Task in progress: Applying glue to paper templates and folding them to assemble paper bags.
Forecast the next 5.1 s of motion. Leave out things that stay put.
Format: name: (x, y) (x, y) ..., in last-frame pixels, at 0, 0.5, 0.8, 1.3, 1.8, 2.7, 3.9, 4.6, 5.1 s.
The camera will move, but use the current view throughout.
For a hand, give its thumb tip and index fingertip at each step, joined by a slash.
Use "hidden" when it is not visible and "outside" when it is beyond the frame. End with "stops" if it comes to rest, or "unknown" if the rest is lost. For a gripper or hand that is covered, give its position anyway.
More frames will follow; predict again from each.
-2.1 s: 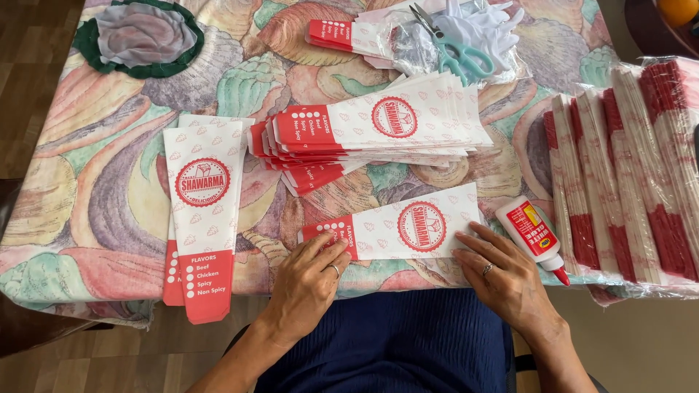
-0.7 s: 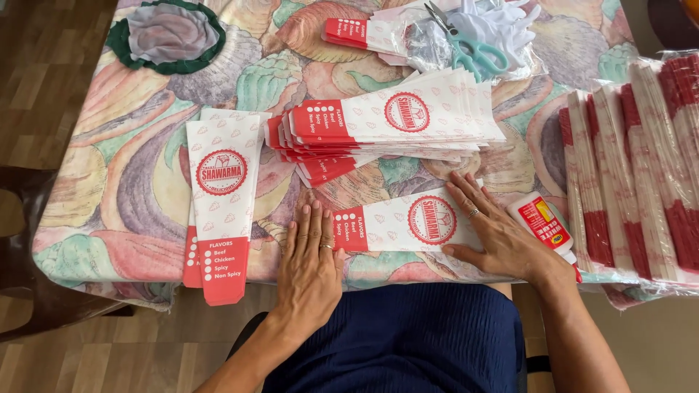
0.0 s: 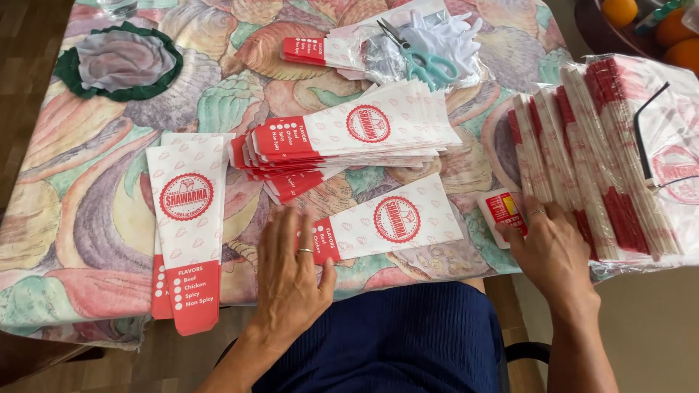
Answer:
white glue bottle with red nozzle: (507, 218) (495, 219) (497, 216) (497, 216) (497, 216) (497, 216) (516, 240) (513, 247) (502, 241)
left hand: (329, 259)/(308, 211) (339, 259)/(333, 256) (336, 256)/(333, 255) (336, 259)/(336, 255) (339, 262)/(337, 254) (329, 255)/(293, 218) (328, 258)/(328, 251) (327, 263)/(328, 248) (322, 237)/(319, 237)
right hand: (502, 226)/(526, 202) (488, 231)/(516, 201) (434, 253)/(434, 250) (429, 249)/(430, 247) (389, 249)/(383, 199) (404, 253)/(408, 188) (513, 250)/(539, 242) (513, 255)/(536, 251) (497, 248)/(523, 240)

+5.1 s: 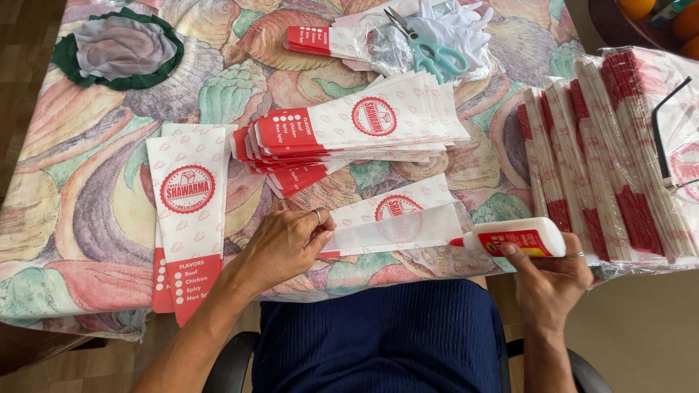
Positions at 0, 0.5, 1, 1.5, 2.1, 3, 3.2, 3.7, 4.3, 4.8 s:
white glue bottle with red nozzle: (513, 239) (471, 238) (349, 245) (502, 211) (508, 216) (508, 216) (508, 216) (508, 216) (508, 216) (502, 206)
red and white shawarma paper template: (374, 224) (369, 225) (373, 218) (373, 224) (375, 223) (373, 223) (375, 222) (351, 265) (195, 222) (195, 222)
red and white shawarma paper template: (354, 120) (354, 120) (354, 120) (354, 120) (354, 120) (354, 120) (354, 120) (354, 119) (368, 224) (370, 224)
left hand: (330, 232)/(327, 232) (329, 226)/(326, 224) (328, 221)/(329, 220) (338, 254)/(335, 255) (338, 254)/(339, 254) (360, 244)/(357, 224) (367, 251)/(345, 200) (345, 287)/(338, 283) (229, 239)/(232, 221) (316, 254)/(329, 243)
right hand: (508, 246)/(534, 239) (465, 247)/(492, 238) (346, 256)/(365, 246) (503, 195)/(527, 183) (437, 241)/(428, 242) (415, 242)/(425, 184) (417, 248)/(434, 182) (395, 146)/(385, 118) (414, 253)/(404, 240) (484, 223)/(480, 202)

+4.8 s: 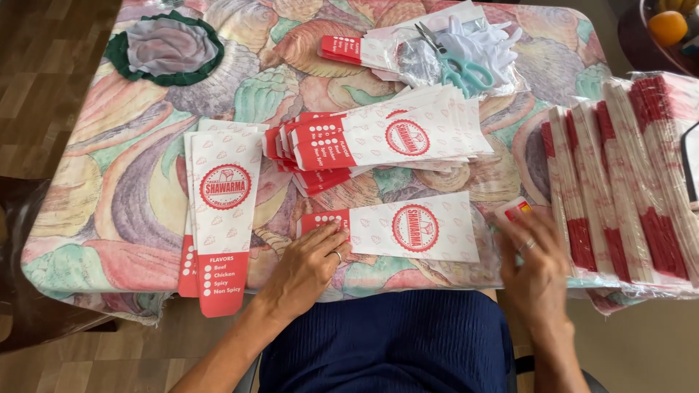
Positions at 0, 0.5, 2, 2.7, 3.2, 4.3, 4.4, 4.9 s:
white glue bottle with red nozzle: (522, 221) (565, 244) (356, 247) (520, 214) (519, 221) stops
left hand: (334, 255)/(348, 245) (340, 251)/(345, 243) (340, 220)/(337, 221) (340, 260)/(346, 252) (347, 258)/(348, 258) (386, 249)/(363, 203) (367, 254)/(327, 208) (375, 300)/(355, 225)
right hand: (502, 237)/(500, 216) (560, 249)/(577, 240) (346, 257)/(363, 247) (499, 218)/(501, 216) (449, 247)/(444, 248) (418, 246)/(431, 192) (417, 246)/(433, 192) (426, 218)/(457, 194)

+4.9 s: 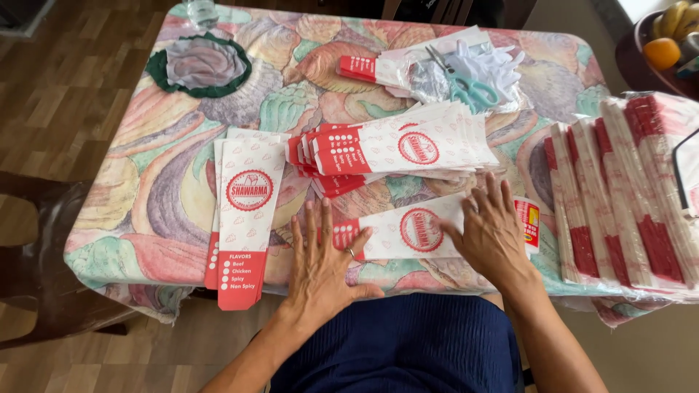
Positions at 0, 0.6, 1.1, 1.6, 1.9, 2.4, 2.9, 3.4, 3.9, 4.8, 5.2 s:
white glue bottle with red nozzle: (528, 227) (528, 227) (528, 227) (520, 229) (552, 236) (523, 255) (478, 257) (375, 258) (514, 233) stops
red and white shawarma paper template: (398, 233) (238, 205) (249, 206) stops
red and white shawarma paper template: (398, 148) (397, 189) (394, 240) (395, 239) (395, 238) (394, 237) (393, 237) (400, 230) (393, 239) stops
left hand: (386, 298)/(369, 228) (214, 224)/(203, 217) (345, 271)/(358, 261) (357, 265)/(357, 258) (355, 250)/(355, 252) (349, 237)/(346, 237) (347, 235)/(344, 237) (347, 232)/(344, 235) (361, 271)/(363, 259) (358, 278)/(364, 266) (379, 275)/(365, 260)
right hand: (435, 223)/(464, 202) (439, 210)/(427, 203) (449, 264)/(446, 263) (513, 240)/(550, 221) (540, 248)/(549, 241) (520, 262)/(540, 257) (475, 267)/(490, 252) (371, 269)/(385, 256) (526, 220)/(531, 223) (395, 250)/(387, 217) (427, 240)/(427, 203)

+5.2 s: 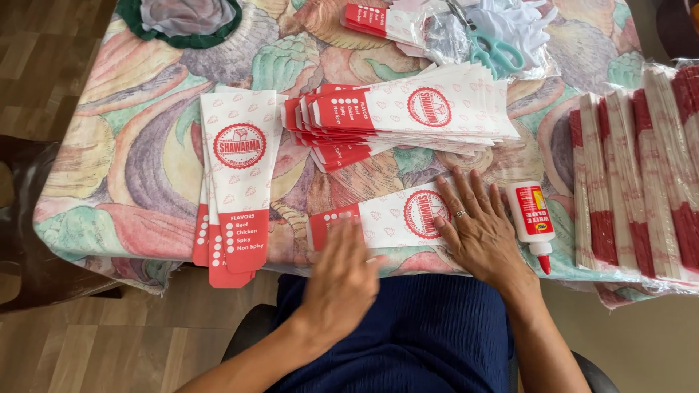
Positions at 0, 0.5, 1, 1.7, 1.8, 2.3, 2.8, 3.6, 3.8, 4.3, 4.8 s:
white glue bottle with red nozzle: (532, 218) (532, 218) (532, 218) (532, 218) (527, 212) (580, 221) (530, 233) (431, 239) (383, 241) (537, 212) (542, 222)
red and white shawarma paper template: (399, 218) (400, 221) (388, 250) (244, 186) stops
red and white shawarma paper template: (407, 109) (407, 109) (407, 106) (399, 218) (398, 217) (402, 214) (404, 213) (400, 209) (403, 208) (401, 215) (399, 216)
left hand: (383, 259)/(368, 242) (375, 279)/(331, 212) (381, 261)/(419, 235) (293, 202)/(309, 192) (342, 241)/(357, 225) (370, 241)/(367, 233) (363, 217)/(357, 217) (364, 213)/(359, 215) (363, 214)/(361, 215) (371, 249)/(367, 228) (368, 250)/(375, 244)
right hand: (435, 221)/(437, 180) (435, 225)/(445, 178) (425, 140)/(417, 111) (458, 229)/(457, 218) (510, 212)/(518, 202) (573, 231)/(586, 220) (515, 244)/(542, 239) (423, 254)/(440, 234) (380, 254)/(392, 236) (546, 210)/(540, 204) (441, 222)/(430, 209)

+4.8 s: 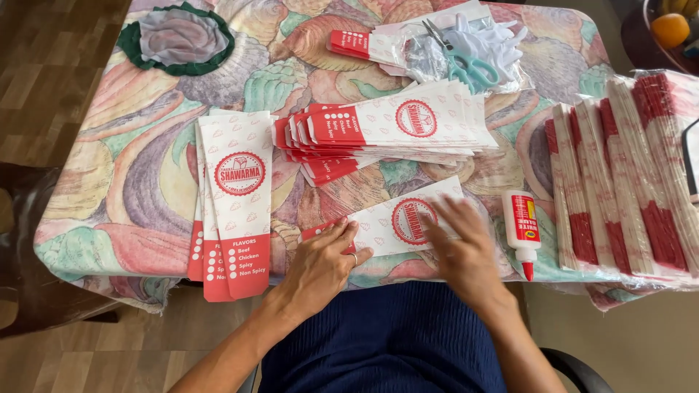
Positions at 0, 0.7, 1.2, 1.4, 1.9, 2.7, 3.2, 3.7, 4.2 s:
white glue bottle with red nozzle: (522, 226) (522, 226) (522, 226) (522, 226) (522, 226) (521, 221) (565, 231) (568, 244) (533, 241)
red and white shawarma paper template: (388, 226) (387, 226) (387, 227) (383, 226) (283, 200) (241, 202) stops
red and white shawarma paper template: (395, 121) (395, 121) (395, 121) (395, 121) (397, 133) (386, 229) (387, 229) (387, 227) (391, 223)
left hand: (360, 259)/(366, 254) (386, 273)/(362, 237) (385, 286)/(347, 212) (392, 289)/(380, 213) (261, 206)/(241, 175) (367, 260)/(364, 246) (363, 259)/(362, 246) (364, 243)/(360, 242) (360, 225)/(353, 223)
right hand: (428, 230)/(417, 218) (417, 230)/(420, 191) (419, 242)/(459, 179) (421, 190)/(454, 148) (420, 151)/(413, 145) (507, 226)/(553, 203) (562, 235)/(564, 233) (561, 250)/(594, 242) (526, 247)/(553, 241)

